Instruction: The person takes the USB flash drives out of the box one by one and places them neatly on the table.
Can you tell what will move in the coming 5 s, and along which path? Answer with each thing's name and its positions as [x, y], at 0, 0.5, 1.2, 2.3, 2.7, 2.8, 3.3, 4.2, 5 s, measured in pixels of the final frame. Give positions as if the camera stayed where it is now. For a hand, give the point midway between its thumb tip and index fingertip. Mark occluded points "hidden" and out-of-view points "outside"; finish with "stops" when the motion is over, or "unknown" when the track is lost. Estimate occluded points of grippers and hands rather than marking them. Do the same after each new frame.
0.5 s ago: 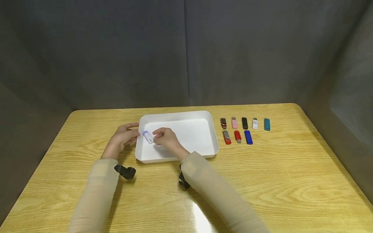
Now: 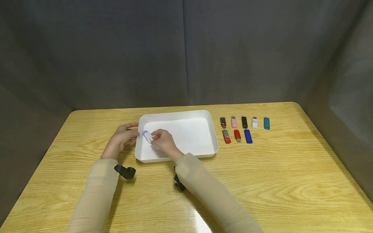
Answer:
white and purple USB flash drive: [148, 137] [148, 136] [148, 136] [148, 136] [148, 133] [149, 131] [155, 128] [171, 124] [191, 120]
right hand: [154, 138] [153, 138] [153, 137] [154, 137] [156, 135] [157, 133] [162, 129] [174, 127] [191, 123]

